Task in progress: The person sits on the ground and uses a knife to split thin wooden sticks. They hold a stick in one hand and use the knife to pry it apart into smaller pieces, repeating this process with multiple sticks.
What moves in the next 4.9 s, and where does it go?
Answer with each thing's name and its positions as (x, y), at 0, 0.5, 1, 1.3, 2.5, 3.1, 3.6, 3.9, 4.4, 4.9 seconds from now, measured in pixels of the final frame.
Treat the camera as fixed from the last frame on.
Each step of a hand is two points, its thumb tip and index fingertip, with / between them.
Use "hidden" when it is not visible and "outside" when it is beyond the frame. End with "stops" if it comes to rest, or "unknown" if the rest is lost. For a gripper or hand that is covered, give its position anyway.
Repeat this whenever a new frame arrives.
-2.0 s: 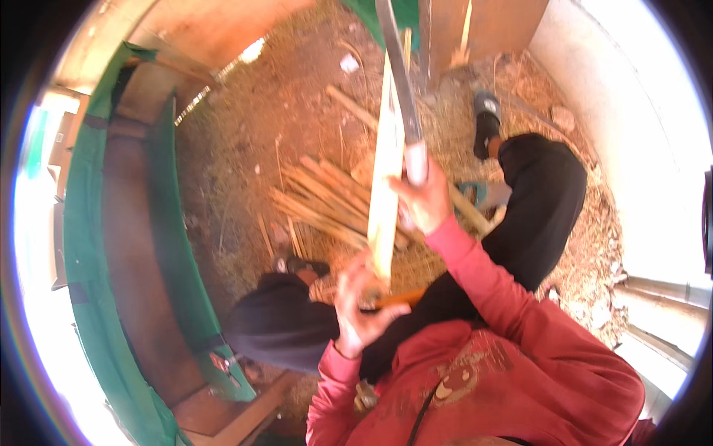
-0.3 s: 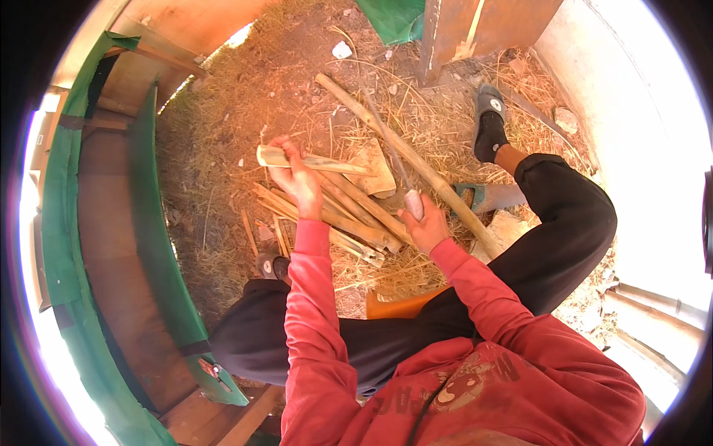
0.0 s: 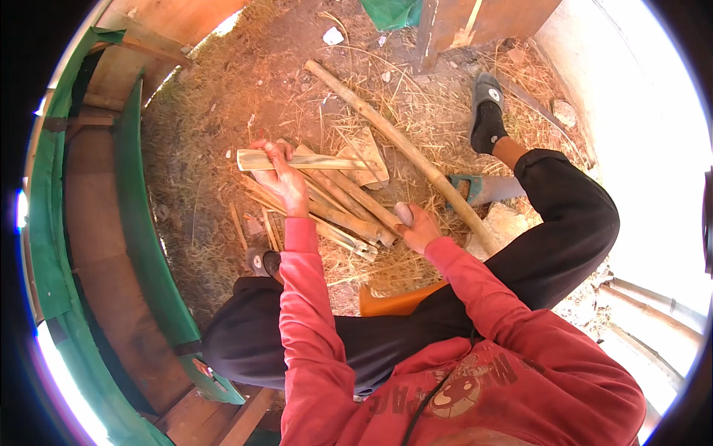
machete with pale handle: (371, 173) (385, 187) (376, 181) (392, 204) (367, 181) (355, 169) (370, 141) (338, 103) (353, 128) (347, 155)
pale split bamboo slat: (310, 162) (310, 153) (304, 168) (302, 179) (286, 135) (286, 152) (287, 133) (291, 120) (331, 143) (331, 136)
left hand: (268, 142)/(266, 142) (283, 130)/(280, 134) (275, 148)/(268, 151) (262, 160)/(258, 165) (262, 124)/(265, 125) (258, 140)/(258, 152) (262, 118)/(262, 122) (285, 108)/(278, 109) (334, 139)/(318, 145) (328, 129)/(319, 127)
right hand: (397, 225)/(406, 208) (409, 232)/(416, 221) (403, 231)/(410, 225) (413, 238)/(421, 232) (392, 223)/(398, 220) (380, 222)/(392, 214) (388, 201)/(392, 199) (376, 194)/(388, 190) (412, 245)/(424, 239) (405, 247)/(411, 245)

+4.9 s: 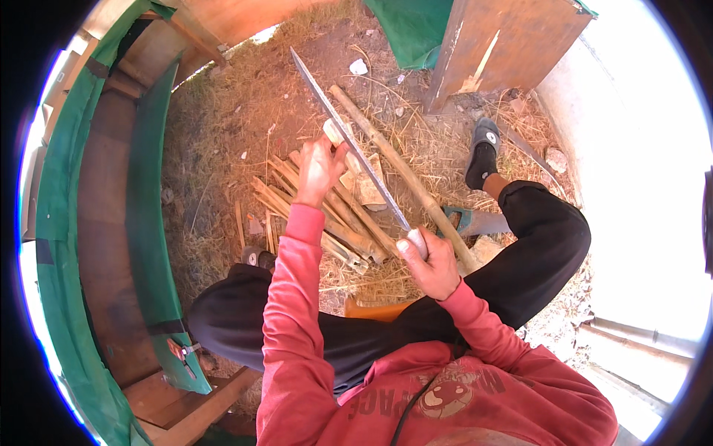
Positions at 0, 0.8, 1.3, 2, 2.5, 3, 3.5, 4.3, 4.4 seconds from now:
machete with pale handle: (362, 162) (431, 162) (408, 160) (354, 139) (338, 152) (392, 105) (332, 141) (363, 138) (363, 136)
pale split bamboo slat: (348, 151) (319, 172) (310, 127) (322, 132) (327, 134) (277, 152) (268, 191) (305, 162) (305, 162)
left hand: (346, 144)/(338, 141) (280, 117)/(284, 119) (302, 113)/(298, 108) (319, 122)/(314, 120) (329, 127)/(321, 128) (215, 118)/(221, 120) (193, 133)/(203, 126) (297, 148)/(289, 129) (296, 142)/(292, 128)
right hand: (399, 244)/(403, 247) (446, 221)/(439, 237) (430, 229)/(426, 241) (379, 215)/(386, 216) (365, 217)/(374, 220) (392, 203)/(401, 196) (368, 241)/(377, 222) (369, 223)/(379, 207) (370, 220)/(380, 207)

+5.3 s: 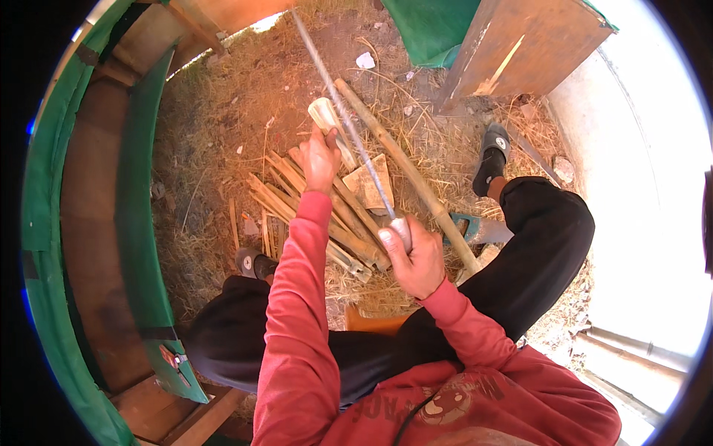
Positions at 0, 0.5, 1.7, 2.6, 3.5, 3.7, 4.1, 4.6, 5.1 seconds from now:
machete with pale handle: (356, 139) (347, 158) (345, 137) (347, 137) (344, 160) (346, 143) (278, 143) (292, 125) (316, 120)
long round bamboo pole: (414, 173) (414, 173) (414, 173) (414, 173) (414, 173) (414, 173) (413, 176) (386, 98) (461, 116)
pale split bamboo slat: (336, 134) (337, 136) (338, 138) (337, 140) (338, 144) (347, 140) (319, 139) (321, 130) (331, 133)
left hand: (333, 131)/(325, 131) (336, 139)/(329, 142) (336, 140)/(330, 146) (337, 143)/(332, 144) (337, 152)/(321, 135) (337, 178)/(326, 177) (298, 210)/(298, 208) (313, 198)/(300, 202) (333, 194)/(320, 197)
right hand: (380, 234)/(390, 225) (379, 232)/(387, 236) (375, 238)/(385, 237) (380, 243)/(389, 245) (369, 237)/(383, 239) (370, 226)/(367, 228) (408, 191)/(421, 183) (435, 195)/(443, 176) (491, 169)/(490, 176)

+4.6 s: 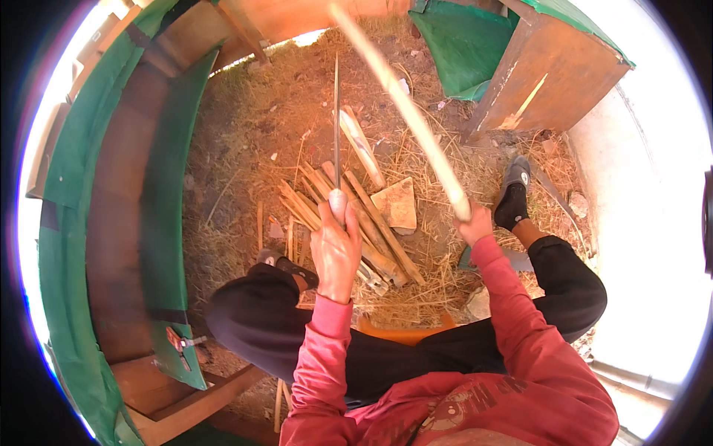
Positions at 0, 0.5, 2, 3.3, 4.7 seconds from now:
machete with pale handle: (336, 139) (357, 139) (386, 173) (338, 142) (352, 159)
long round bamboo pole: (418, 125) (483, 148) (464, 200) (480, 136) (424, 148)
pale split bamboo slat: (361, 147) (370, 151) (390, 158) (347, 118) (353, 126)
left hand: (348, 206)/(335, 208) (366, 204)/(354, 207) (384, 231)/(365, 231) (349, 170)/(341, 186) (360, 191)/(352, 200)
right hand: (454, 218)/(463, 201) (505, 193)/(504, 200) (486, 263)/(488, 263) (492, 171)/(491, 162) (448, 174)/(453, 164)

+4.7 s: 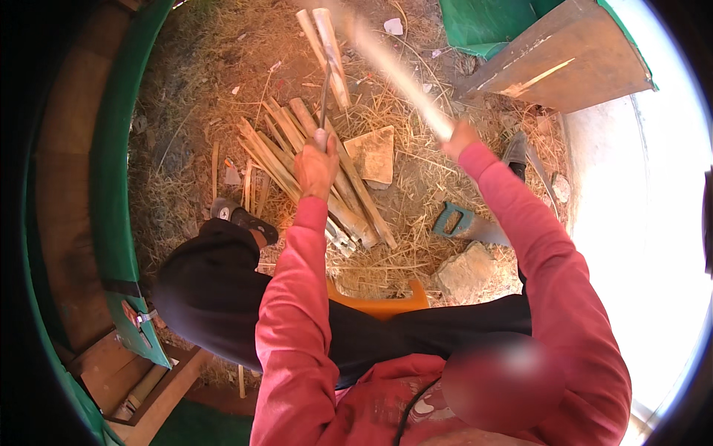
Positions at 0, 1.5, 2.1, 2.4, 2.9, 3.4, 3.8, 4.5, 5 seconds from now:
machete with pale handle: (324, 100) (334, 119) (333, 131) (348, 158) (378, 215) (378, 215) (378, 215) (368, 217) (419, 202)
long round bamboo pole: (418, 98) (409, 146) (456, 143) stops
pale split bamboo slat: (330, 61) (333, 62) (344, 65) (362, 71) (211, 127) (474, 191) (441, 140) (430, 152) (430, 152)
narrow bamboo strip: hidden hidden (366, 68) (370, 92) (521, 177) (429, 181) (441, 169) stops
left hand: (330, 138)/(319, 147) (336, 145)/(323, 151) (339, 154)/(321, 149) (323, 67)/(334, 54) (95, 180)/(116, 157) (365, 50)/(383, 73) (367, 190)/(351, 170) (335, 219)/(329, 209) (360, 179)/(338, 180)
right hand: (437, 131)/(444, 120) (430, 188)/(440, 183) (371, 55)/(398, 30) (346, 85)/(343, 79) (609, 190)/(590, 179) (405, 101)/(393, 135) (416, 100)/(434, 96) (366, 248)/(369, 262) (414, 254)/(413, 255)

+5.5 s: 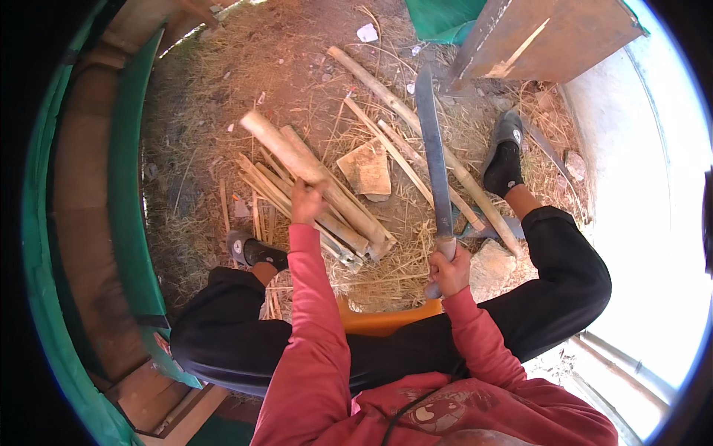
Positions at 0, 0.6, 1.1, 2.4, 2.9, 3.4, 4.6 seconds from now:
machete with pale handle: (438, 184) (377, 166) (324, 134) (250, 160) (265, 137) (262, 153) (302, 155)
long round bamboo pole: (439, 147) (439, 147) (439, 147) (439, 147) (399, 120) (604, 31) (431, 174)
tan split bamboo slat: (312, 176) (296, 100) (300, 106) hidden hidden hidden (147, 330)
left hand: (327, 175)/(315, 174) (317, 105)/(296, 103) (321, 100)/(310, 87) (302, 219)/(301, 220) (314, 213)/(312, 218) (318, 219)/(307, 224) (329, 196)/(322, 208)
right hand: (432, 253)/(434, 254) (410, 259)/(419, 248) (372, 218)/(384, 198) (400, 141)/(412, 132) (455, 188)/(465, 168) (596, 41)/(573, 63) (495, 246)/(493, 264)

